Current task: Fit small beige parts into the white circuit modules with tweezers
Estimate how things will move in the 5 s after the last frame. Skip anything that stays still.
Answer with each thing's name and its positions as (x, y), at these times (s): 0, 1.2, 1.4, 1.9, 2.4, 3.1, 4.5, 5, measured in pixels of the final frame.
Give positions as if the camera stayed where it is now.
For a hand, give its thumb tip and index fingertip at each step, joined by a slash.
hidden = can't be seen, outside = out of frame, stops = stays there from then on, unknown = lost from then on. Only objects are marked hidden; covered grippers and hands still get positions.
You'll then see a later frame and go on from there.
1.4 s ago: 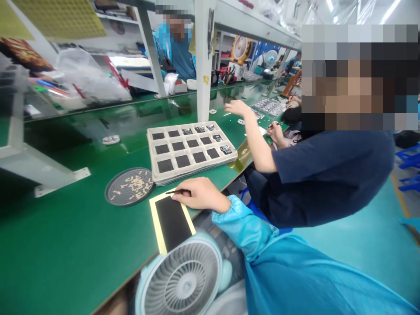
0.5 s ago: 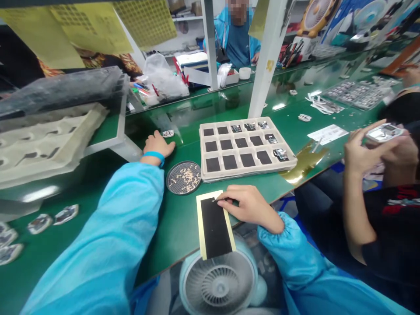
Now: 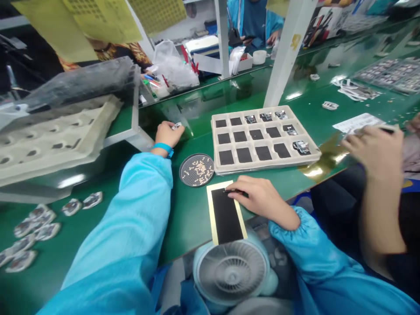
black tweezers: (236, 192) (221, 194) (222, 194) (221, 195) (245, 187) (247, 176) (233, 192) (235, 193)
white plastic module housing: (177, 126) hidden hidden hidden (177, 214) (194, 204) stops
left hand: (181, 130)/(175, 128) (201, 190)/(183, 164) (204, 188)/(187, 167) (193, 180)/(184, 165) (186, 190)/(195, 180) (210, 201)/(209, 183) stops
right hand: (231, 195)/(227, 191) (215, 198)/(213, 190) (215, 197)/(213, 190) (213, 199)/(211, 189) (238, 186)/(235, 189) (236, 184)/(237, 183) (218, 198)/(217, 194) (219, 199)/(219, 195)

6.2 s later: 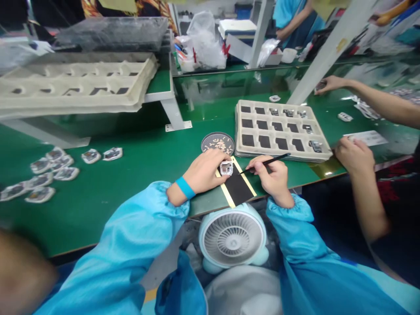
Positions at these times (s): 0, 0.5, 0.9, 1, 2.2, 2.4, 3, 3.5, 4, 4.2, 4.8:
black tweezers: (266, 163) (299, 97) (291, 107) (292, 107) (252, 170) (253, 167) (254, 164) (251, 162) (251, 162) (255, 159) (238, 162)
white plastic module housing: (226, 168) (226, 169) (227, 167) (228, 166) (230, 166) (234, 164) (234, 163) (235, 164) (234, 165) (234, 167) (227, 162)
small dark circuit board: (289, 113) (289, 113) hidden hidden (234, 170) (234, 166) (234, 165) (235, 165) (234, 166) (235, 168) hidden
left hand: (227, 174)/(231, 163) (225, 174)/(234, 164) (224, 166)/(229, 159) (225, 165)/(229, 158) (230, 157)/(234, 159) (232, 162)/(237, 156) (237, 173)/(239, 155) (239, 171)/(239, 156) (237, 170)/(236, 168) (233, 170)/(235, 167) (228, 166)/(232, 164)
right hand: (255, 163)/(252, 169) (294, 106)/(298, 104) (288, 114)/(295, 110) (287, 114)/(294, 111) (238, 174)/(240, 178) (239, 169)/(240, 172) (241, 167)/(242, 171) (238, 168)/(241, 163) (236, 169)/(242, 167) (241, 163)/(242, 158) (236, 166)/(233, 165)

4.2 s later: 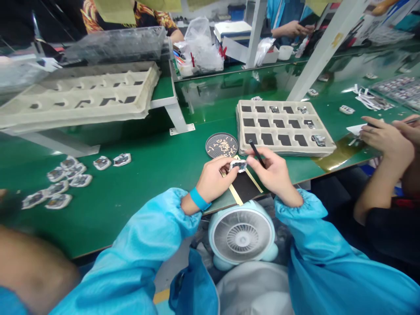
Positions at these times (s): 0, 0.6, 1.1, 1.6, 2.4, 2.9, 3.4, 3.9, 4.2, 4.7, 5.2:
black tweezers: (258, 157) (242, 160) (228, 131) (230, 130) (230, 130) (230, 129) (233, 126) (226, 126) (226, 127) (225, 127) (229, 125)
white plastic module housing: (238, 165) (231, 161) (179, 138) hidden hidden hidden hidden hidden hidden hidden hidden
empty beige compartment tray: (80, 96) (80, 96) (80, 96) (80, 96) (56, 68) (125, 102) outside hidden hidden hidden hidden
left hand: (237, 168)/(239, 166) (232, 164)/(236, 162) (182, 139)/(184, 136) (158, 130)/(161, 131) (62, 52)/(85, 81) (155, 163)/(143, 151) unknown
right hand: (245, 160)/(245, 156) (240, 164)/(237, 163) (225, 132)/(224, 132) (225, 133)/(225, 133) (226, 132)/(223, 134) (226, 131)/(223, 134) (226, 128)/(227, 126) (225, 128)/(223, 131) stops

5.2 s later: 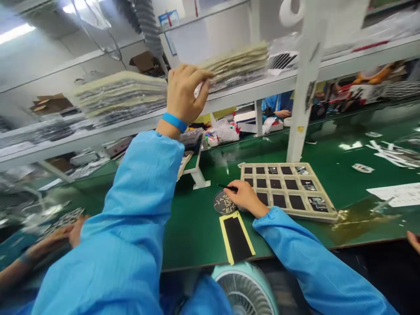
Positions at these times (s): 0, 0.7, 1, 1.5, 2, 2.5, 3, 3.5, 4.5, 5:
black tweezers: (229, 187) (233, 190) (235, 190) (256, 207) (254, 213) (253, 213) (253, 218) (248, 231) stops
white plastic module housing: hidden hidden hidden (205, 188) (227, 230) stops
left hand: (209, 90)/(210, 82) (185, 164)/(180, 165) (183, 165)/(180, 163) (204, 185)/(208, 181) (229, 231)/(234, 225) (231, 231)/(235, 228) (233, 231)/(235, 227) (231, 230)/(235, 226) stops
right hand: (226, 190)/(227, 192) (228, 191)/(227, 194) (227, 188)/(228, 191) (245, 207)/(246, 208) (245, 214)/(246, 214) (245, 214)/(246, 212) (246, 217)/(247, 217) (240, 232)/(236, 228) stops

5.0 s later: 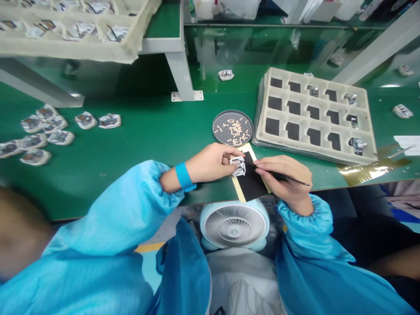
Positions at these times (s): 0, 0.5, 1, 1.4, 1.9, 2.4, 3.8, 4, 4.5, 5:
black tweezers: (279, 174) (290, 173) (290, 172) (288, 173) (280, 170) (282, 167) outside (370, 109) (362, 112) (363, 114)
white plastic module housing: (238, 165) (237, 165) (238, 165) (238, 165) (238, 165) (241, 162) (239, 154) (238, 156) (236, 153) (232, 146)
left hand: (238, 168)/(244, 159) (235, 166)/(246, 159) (233, 168)/(246, 158) (232, 168)/(246, 159) (241, 159)/(248, 157) (242, 155)/(247, 151) (246, 163)/(249, 144) (249, 158)/(245, 151) (247, 146)/(244, 146) (239, 133)/(243, 137)
right hand: (258, 173)/(258, 168) (264, 173)/(265, 169) (265, 172)/(265, 169) (263, 173)/(262, 171) (266, 171)/(266, 171) (268, 167)/(269, 164) (409, 82)/(384, 96) (355, 119)/(362, 120) (351, 126)/(356, 127) (348, 127)/(361, 127)

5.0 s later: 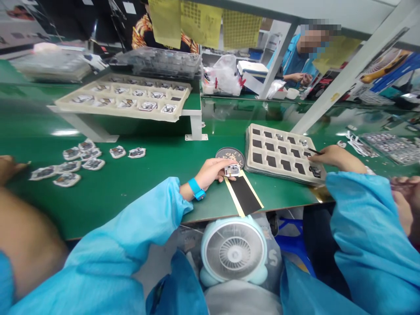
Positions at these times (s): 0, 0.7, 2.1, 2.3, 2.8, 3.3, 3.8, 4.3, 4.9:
black tweezers: (314, 151) (320, 146) (258, 173) (255, 172) (255, 175) (262, 172) (250, 178) (237, 156) (239, 152)
white plastic module housing: (232, 170) (239, 171) (241, 176) (241, 176) (241, 177) (242, 175) (237, 176) (228, 160) (226, 155)
small dark circuit board: hidden (306, 148) (239, 178) (239, 178) (239, 179) hidden hidden hidden hidden
left hand: (236, 161)/(238, 164) (238, 177)/(242, 164) (245, 183)/(245, 169) (246, 182)/(246, 169) (247, 182)/(244, 177) (240, 179)/(245, 174) (238, 180)/(242, 174) (227, 162)/(229, 160) (226, 158)/(225, 158)
right hand: (308, 159)/(316, 159) (309, 150)/(310, 149) (245, 178)/(249, 176) (243, 178)/(246, 173) (242, 180)/(244, 177) (252, 175)/(249, 172) (245, 179)/(243, 175) (233, 159)/(233, 158) (233, 155)/(231, 152)

